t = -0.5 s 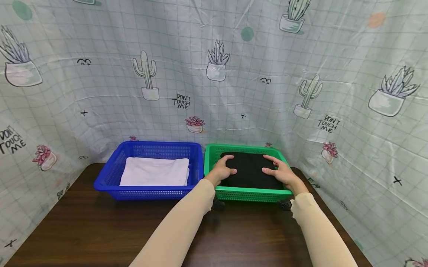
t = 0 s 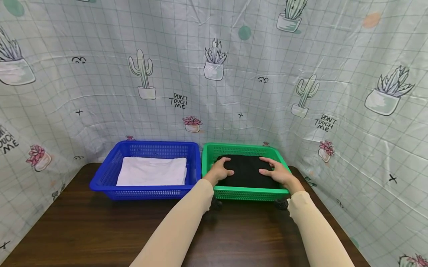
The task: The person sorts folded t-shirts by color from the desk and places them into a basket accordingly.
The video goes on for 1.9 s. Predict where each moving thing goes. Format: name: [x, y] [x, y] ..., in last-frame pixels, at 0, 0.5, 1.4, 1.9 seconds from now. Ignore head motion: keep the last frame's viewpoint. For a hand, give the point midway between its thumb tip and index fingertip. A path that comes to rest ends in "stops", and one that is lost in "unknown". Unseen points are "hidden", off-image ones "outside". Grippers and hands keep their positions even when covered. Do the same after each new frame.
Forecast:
right hand: [260, 163] [259, 166] [256, 170] [256, 172]

